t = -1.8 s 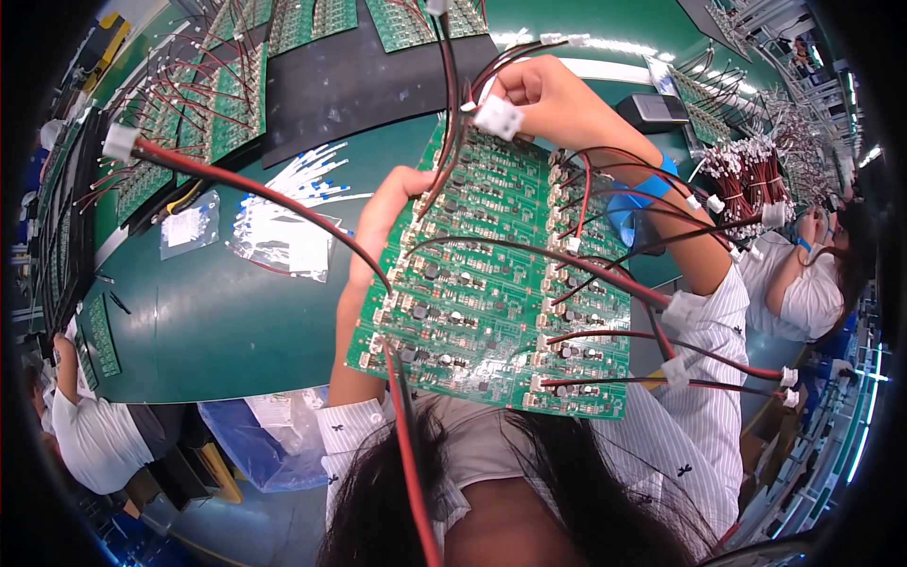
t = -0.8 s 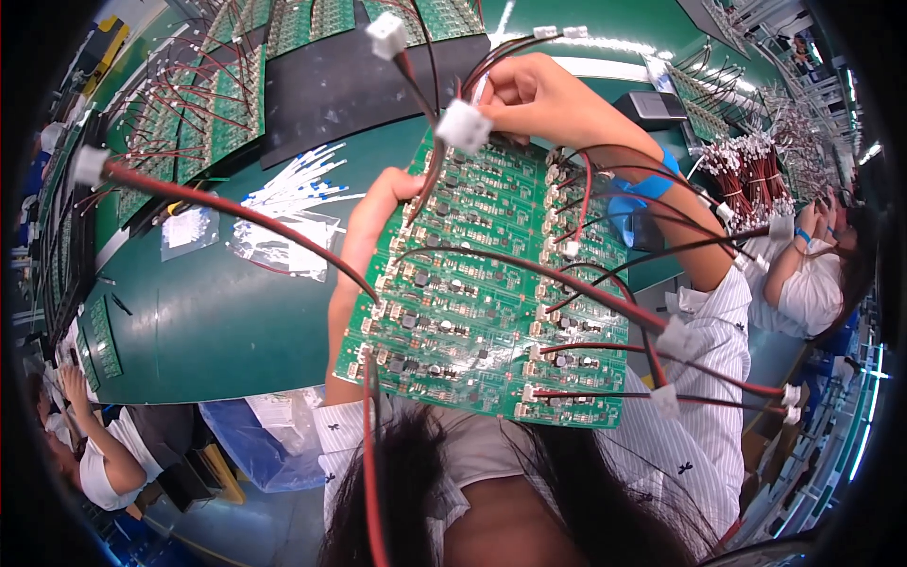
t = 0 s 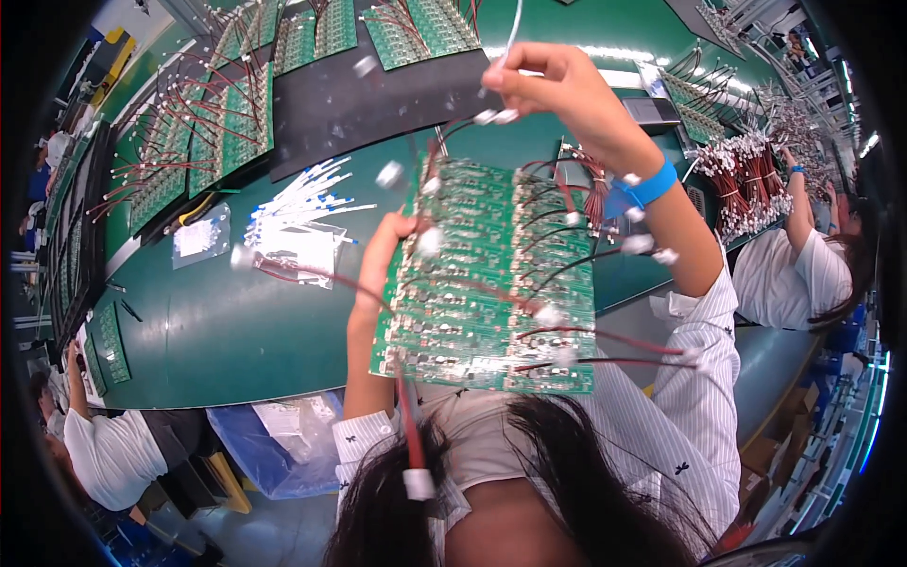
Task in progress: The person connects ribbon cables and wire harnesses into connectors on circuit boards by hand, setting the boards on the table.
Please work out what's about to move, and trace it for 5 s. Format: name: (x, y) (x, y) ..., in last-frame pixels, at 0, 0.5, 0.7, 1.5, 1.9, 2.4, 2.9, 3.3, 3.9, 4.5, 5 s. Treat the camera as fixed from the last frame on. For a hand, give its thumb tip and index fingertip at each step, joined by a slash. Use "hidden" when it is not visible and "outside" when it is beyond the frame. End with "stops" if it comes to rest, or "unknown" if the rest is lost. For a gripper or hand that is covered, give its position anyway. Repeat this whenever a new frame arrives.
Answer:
green circuit board strip with red wires: (451, 274) (399, 262) (428, 258) (437, 268) (435, 273) (437, 275) (391, 271) (376, 266) (362, 274) (345, 249) (356, 230)
green circuit board strip with red wires: (553, 281) (492, 240) (518, 236) (526, 250) (526, 252) (527, 256) (544, 252) (511, 235) (597, 120) (555, 104) (549, 78)
white ribbon cable: (512, 31) (487, 127) stops
left hand: (403, 223)/(412, 212) (370, 255)/(382, 231) (403, 244)/(401, 221) (424, 249)/(425, 226) (425, 251)/(422, 228) (428, 255)/(427, 228) (368, 248)/(376, 230) (349, 248)/(383, 235) (324, 272)/(356, 219) (285, 230)/(340, 190) (296, 202)/(360, 172)
right hand: (492, 86)/(492, 92) (517, 140)/(495, 155) (528, 186)/(500, 202) (522, 238)/(505, 226) (517, 240)/(504, 233) (523, 242)/(504, 232) (543, 230)/(525, 219) (505, 220)/(494, 208) (602, 99)/(592, 102) (579, 97)/(590, 104) (500, 161)/(514, 156)

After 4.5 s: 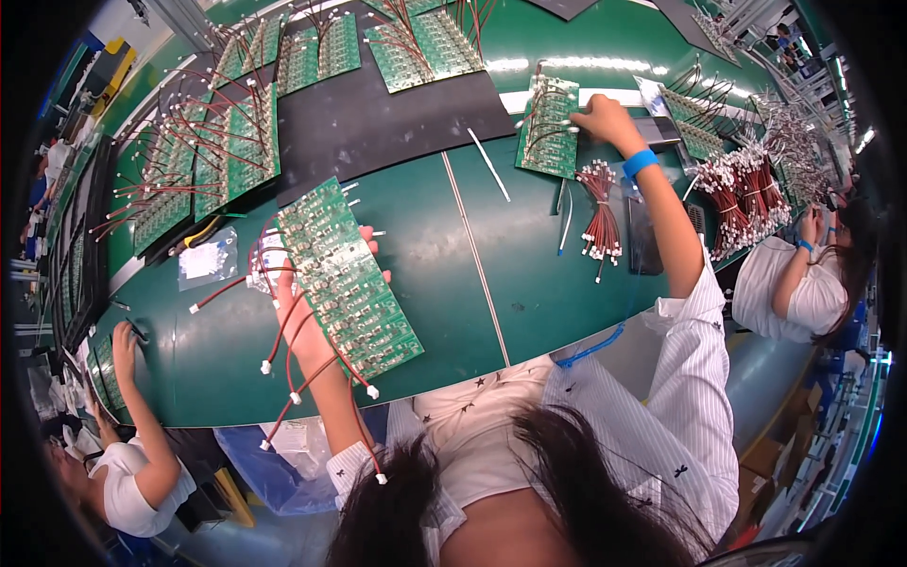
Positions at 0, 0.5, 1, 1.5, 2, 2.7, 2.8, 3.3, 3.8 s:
green circuit board strip with red wires: (347, 281) (357, 262) (399, 226) (400, 211) (404, 217) (411, 217) (411, 222) (407, 204) (414, 218)
green circuit board strip with red wires: (548, 126) (534, 102) stops
white ribbon cable: (489, 164) (476, 159) (433, 118) (370, 114) (364, 137) (418, 5) (434, 21) (492, 23) (469, 55)
left hand: (287, 263)/(340, 222) (297, 235)/(359, 204) (343, 187)/(419, 166) (345, 177)/(414, 169) (353, 181)/(429, 174) (346, 148)/(447, 137) (351, 145)/(450, 132) (347, 151)/(455, 141) (359, 146)/(486, 158)
right hand: (572, 116)/(583, 122) (495, 185)/(509, 180) (471, 156)/(467, 162) (455, 172)/(459, 168) (470, 194)/(471, 186) (457, 109)/(463, 104) (448, 110)/(454, 105) (441, 92)/(439, 92) (441, 105)/(441, 109)

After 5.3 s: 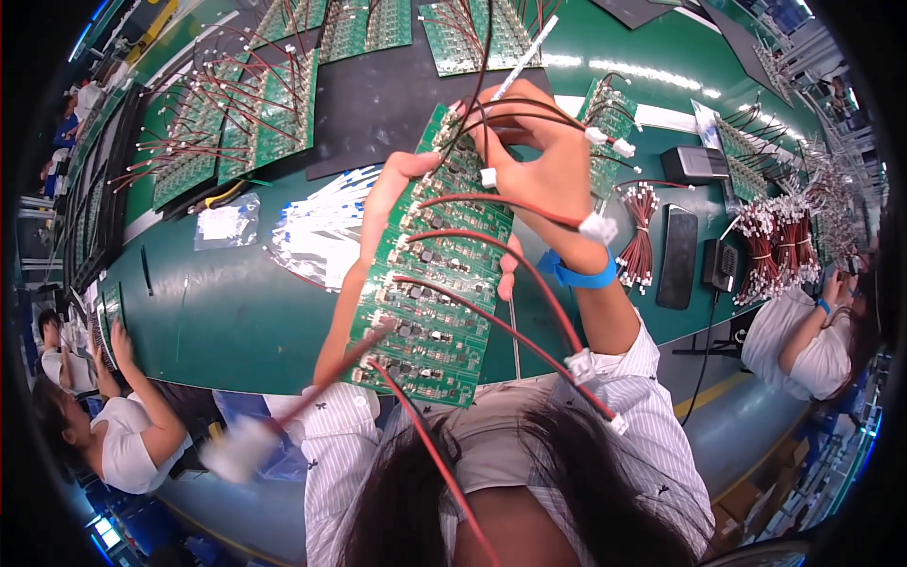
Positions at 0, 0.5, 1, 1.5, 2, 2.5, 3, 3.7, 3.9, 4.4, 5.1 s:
green circuit board strip with red wires: (439, 258) (453, 263) (474, 272) (474, 277) (472, 272) (483, 284) (220, 255) (207, 247) (257, 231) (284, 214) (317, 222)
white ribbon cable: (522, 62) (536, 76) (548, 96) (568, 65) (371, 62) (209, 111) (130, 161) (184, 87) (204, 66) (227, 70) (272, 54)
white ribbon cable: hidden hidden hidden hidden hidden hidden (363, 205) (360, 142) (365, 140) (374, 180) (438, 132)
left hand: (434, 148)/(522, 202) (428, 163)/(512, 193) (444, 186)/(439, 132) (462, 216)/(442, 129) (477, 226)/(437, 113) (501, 232)/(451, 99) (152, 199)/(209, 140) (165, 197)/(206, 137) (205, 156)/(268, 106) (222, 147)/(306, 102) (253, 134)/(353, 107)
right hand: (482, 126)/(486, 119) (466, 129)/(461, 115) (467, 140)/(458, 124) (475, 148)/(477, 122) (478, 146)/(480, 129) (499, 141)/(507, 125) (390, 216)/(387, 204) (421, 134)/(416, 138) (433, 140)/(425, 148) (437, 187)/(420, 193) (412, 251)/(409, 236)

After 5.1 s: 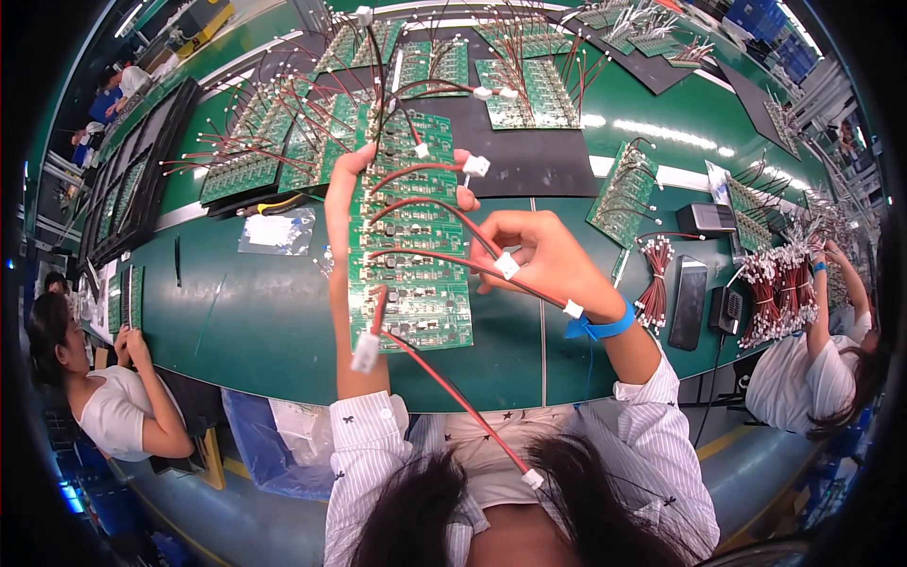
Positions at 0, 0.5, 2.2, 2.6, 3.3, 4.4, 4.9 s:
green circuit board strip with red wires: (408, 231) (404, 241) (504, 283) (504, 278) (515, 272) (340, 226) (461, 249)
white ribbon cable: (387, 81) (426, 83) (562, 110) hidden hidden (286, 118) (499, 81)
white ribbon cable: (520, 175) (566, 154) (619, 125) hidden hidden (291, 137) (562, 79)
white ribbon cable: hidden hidden hidden hidden hidden (448, 237) (502, 242)
left hand: (367, 144)/(452, 143) (391, 151)/(448, 115) (523, 248)/(497, 181) (516, 256)/(485, 178) (525, 237)/(481, 140) (279, 155)/(351, 124) (420, 170)/(489, 173)
right hand: (480, 271)/(477, 258) (564, 195)/(564, 187) (512, 212)/(520, 200) (504, 213)/(515, 201) (517, 200)/(530, 180) (474, 240)/(477, 241) (579, 145)/(559, 125)

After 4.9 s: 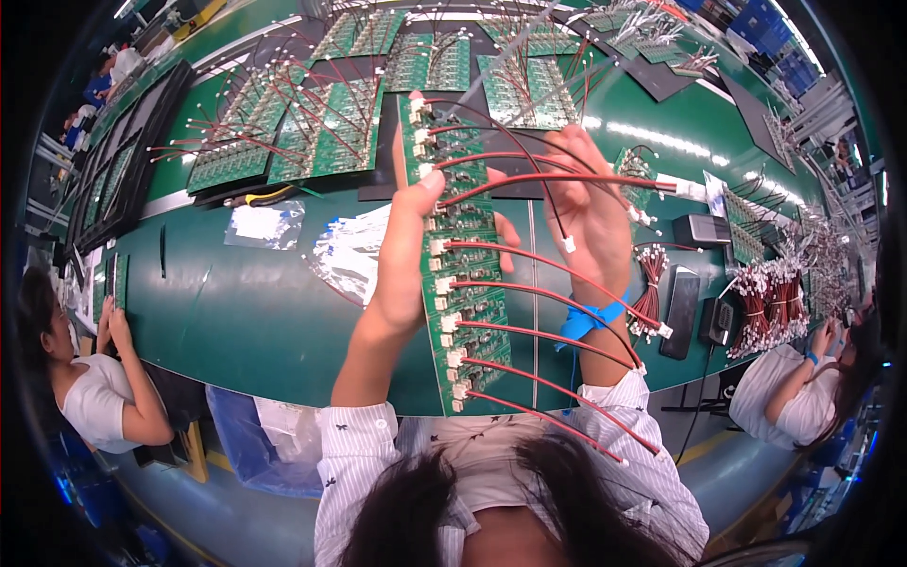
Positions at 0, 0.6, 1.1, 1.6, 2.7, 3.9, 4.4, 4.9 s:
green circuit board strip with red wires: (461, 255) (370, 233) (478, 272) (484, 280) (486, 284) (496, 280) stops
white ribbon cable: (513, 78) (327, 54) (527, 84) (500, 105) (516, 108) (522, 114) (519, 111) (507, 116)
white ribbon cable: (581, 81) (351, 58) (591, 103) (525, 117) (548, 121) (546, 128) (544, 127) (536, 130)
white ribbon cable: (513, 249) (616, 276) stops
white ribbon cable: hidden (438, 248) (525, 171) (547, 162) (557, 157) (559, 142) (589, 158) (572, 169)
left hand: (422, 168)/(494, 174) (315, 148)/(403, 135) (460, 196)/(453, 144) (435, 187)/(500, 178) (446, 183)/(512, 187) (477, 183)/(531, 200) (447, 177)/(517, 186) (449, 186)/(508, 187)
right hand: (592, 152)/(570, 128) (454, 242)/(451, 240) (535, 194)/(539, 173) (501, 227)/(505, 209) (504, 223)/(511, 206) stops

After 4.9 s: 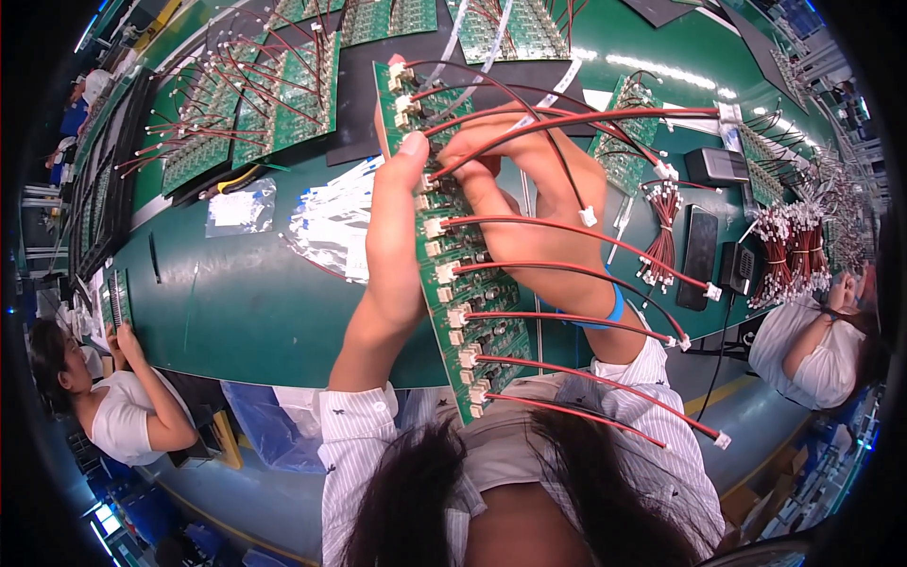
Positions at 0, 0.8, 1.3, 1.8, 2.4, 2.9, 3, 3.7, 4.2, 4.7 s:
green circuit board strip with red wires: (458, 244) (454, 242) (449, 247) (317, 198) (230, 234) (284, 206) (278, 213) (431, 229) (426, 236) (420, 237)
white ribbon cable: (449, 45) (448, 44) (462, 34) (246, 77) (165, 153) (215, 101) (207, 96) (442, 4) (438, 10) (410, 16)
white ribbon cable: (490, 57) (501, 61) (512, 57) (282, 110) (176, 172) (223, 127) (215, 123) (498, 10) (520, 37) (464, 25)
white ribbon cable: (546, 99) (537, 101) hidden hidden (185, 192) (261, 133) (286, 118) (548, 38) (547, 100) hidden
white ribbon cable: hidden hidden hidden hidden (364, 187) (432, 126) (437, 135) hidden hidden (608, 57)
left hand: (390, 142)/(466, 131) (400, 142)/(476, 146) (373, 161)/(460, 120) (245, 128)/(337, 94) (166, 186)/(226, 111) (194, 147)/(281, 83) (196, 145)/(285, 80) (362, 121)/(469, 123) (343, 133)/(437, 115) (334, 137)/(432, 112)
right hand: (472, 167)/(466, 152) (465, 173)/(458, 154) (453, 174)/(459, 159) (470, 133)/(458, 113) (394, 200)/(396, 193) (436, 177)/(433, 177) (448, 171)/(445, 171) (456, 177)/(457, 157) (448, 211)/(450, 190) (444, 212)/(445, 196)

